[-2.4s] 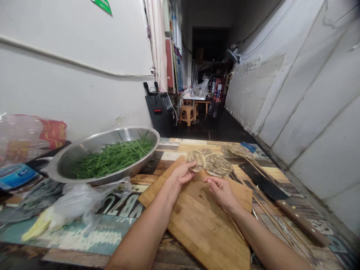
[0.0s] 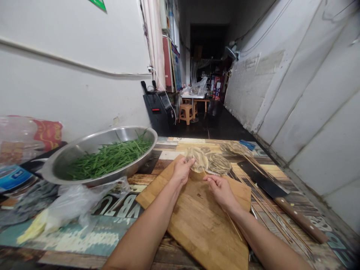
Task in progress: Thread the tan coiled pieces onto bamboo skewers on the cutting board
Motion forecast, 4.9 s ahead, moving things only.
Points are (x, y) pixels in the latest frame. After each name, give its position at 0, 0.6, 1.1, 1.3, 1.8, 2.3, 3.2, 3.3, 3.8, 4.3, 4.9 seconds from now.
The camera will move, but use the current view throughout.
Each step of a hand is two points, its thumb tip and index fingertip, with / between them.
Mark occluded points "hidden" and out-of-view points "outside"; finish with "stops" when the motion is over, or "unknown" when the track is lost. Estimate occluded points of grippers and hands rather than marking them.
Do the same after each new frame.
tan round coiled piece: (197, 160) (199, 162) (199, 164) (200, 165) (195, 162) (196, 164) (187, 158) (189, 158) (198, 163) (192, 163) (190, 165)
bamboo skewer: (215, 187) (216, 189) (216, 190) (217, 192) (210, 182) (210, 181) (201, 176) (202, 176) (207, 176) (203, 180) (201, 179)
left hand: (197, 159)/(195, 158) (196, 155)/(196, 156) (196, 157)/(196, 158) (198, 157)/(196, 159) (192, 155)/(188, 158) (194, 157)/(190, 161) (183, 152)/(180, 155) (184, 152)/(180, 156) (193, 156)/(189, 160) (187, 154)/(183, 158) (182, 155)/(182, 154)

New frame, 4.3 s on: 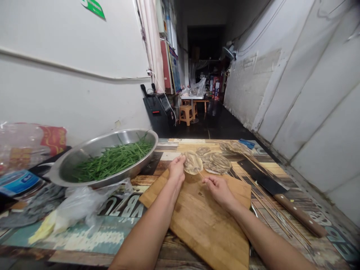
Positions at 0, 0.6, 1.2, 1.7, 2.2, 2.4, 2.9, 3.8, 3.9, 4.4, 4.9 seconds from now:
tan round coiled piece: (192, 163) (190, 165) (224, 145) (241, 146) (239, 146) (239, 146) (239, 146) (239, 146) (239, 146) hidden hidden
bamboo skewer: (203, 178) (201, 178) (227, 162) (251, 160) hidden hidden hidden hidden hidden hidden hidden
tan round coiled piece: hidden hidden hidden (216, 162) (216, 162) (221, 161) (204, 163) (197, 163) (195, 162) (189, 156) (187, 155)
bamboo skewer: hidden hidden hidden hidden hidden hidden hidden (248, 170) (238, 171) (208, 179) (208, 180)
left hand: (187, 154)/(184, 159) (182, 155)/(182, 155) (186, 157)/(186, 156) (190, 161)/(190, 158) (190, 161)/(191, 159) (191, 160)/(191, 158) (201, 161)/(200, 159) (197, 164)/(198, 157) (195, 163)/(195, 155) (189, 156)/(187, 150) (189, 155)/(186, 150)
right hand: (205, 179)/(202, 184) (205, 180)/(200, 184) (228, 162)/(224, 166) (237, 159)/(238, 159) (231, 163)/(229, 166) (233, 156)/(229, 158) (221, 169)/(219, 174) (253, 181)/(254, 187) (240, 177)/(239, 182) (215, 186)/(207, 184) (215, 188)/(207, 185)

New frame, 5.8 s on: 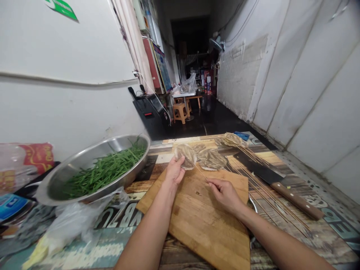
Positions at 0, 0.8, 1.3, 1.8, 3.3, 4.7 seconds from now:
tan round coiled piece: (185, 157) (186, 157) (176, 157) (182, 156) (186, 157) (193, 162)
left hand: (187, 156)/(183, 152) (187, 156)/(183, 153) (178, 155)/(173, 153) (183, 155)/(179, 152) (187, 156)/(185, 153) (195, 161)/(194, 158)

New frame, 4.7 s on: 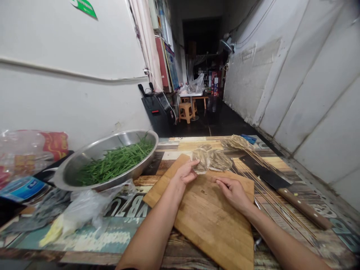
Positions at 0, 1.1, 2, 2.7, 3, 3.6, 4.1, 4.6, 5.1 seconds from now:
bamboo skewer: (215, 178) (218, 178) (219, 180) (221, 177) (220, 178) (224, 180) (222, 178) stops
right hand: (217, 181)/(212, 182) (221, 179)/(216, 183) stops

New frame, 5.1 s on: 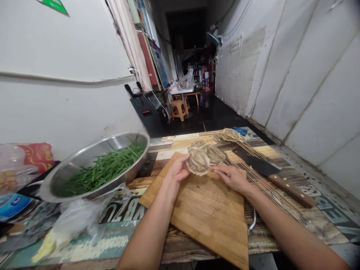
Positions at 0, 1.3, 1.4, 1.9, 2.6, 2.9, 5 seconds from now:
tan round coiled piece: (197, 161) (196, 159) (198, 160) (200, 159) (202, 161) (204, 165) hidden
left hand: (191, 155)/(194, 154) (192, 153)/(198, 152) (194, 154)/(199, 153) (190, 151)/(191, 152) (193, 154)/(195, 152) (198, 156)/(198, 157) unknown
right hand: (215, 171)/(210, 172) (209, 170)/(207, 175) (210, 169)/(208, 175) (214, 168)/(212, 174) (217, 169)/(217, 176) (216, 174)/(216, 179) unknown

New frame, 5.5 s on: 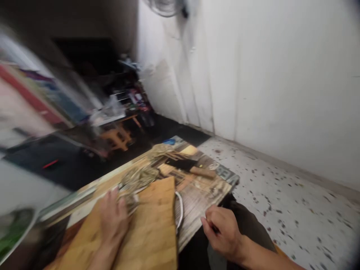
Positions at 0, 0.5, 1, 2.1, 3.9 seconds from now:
tan round coiled piece: (129, 202) (124, 204) (149, 146) (154, 150) hidden
bamboo skewer: hidden (140, 205) (164, 154) (172, 155) hidden
left hand: (130, 194)/(126, 183) (120, 201)/(113, 190) (112, 202)/(100, 192) (119, 203)/(111, 192) unknown
right hand: (202, 219)/(207, 231) (151, 206)/(150, 206) (167, 157)/(167, 158) (153, 177)/(154, 179) unknown

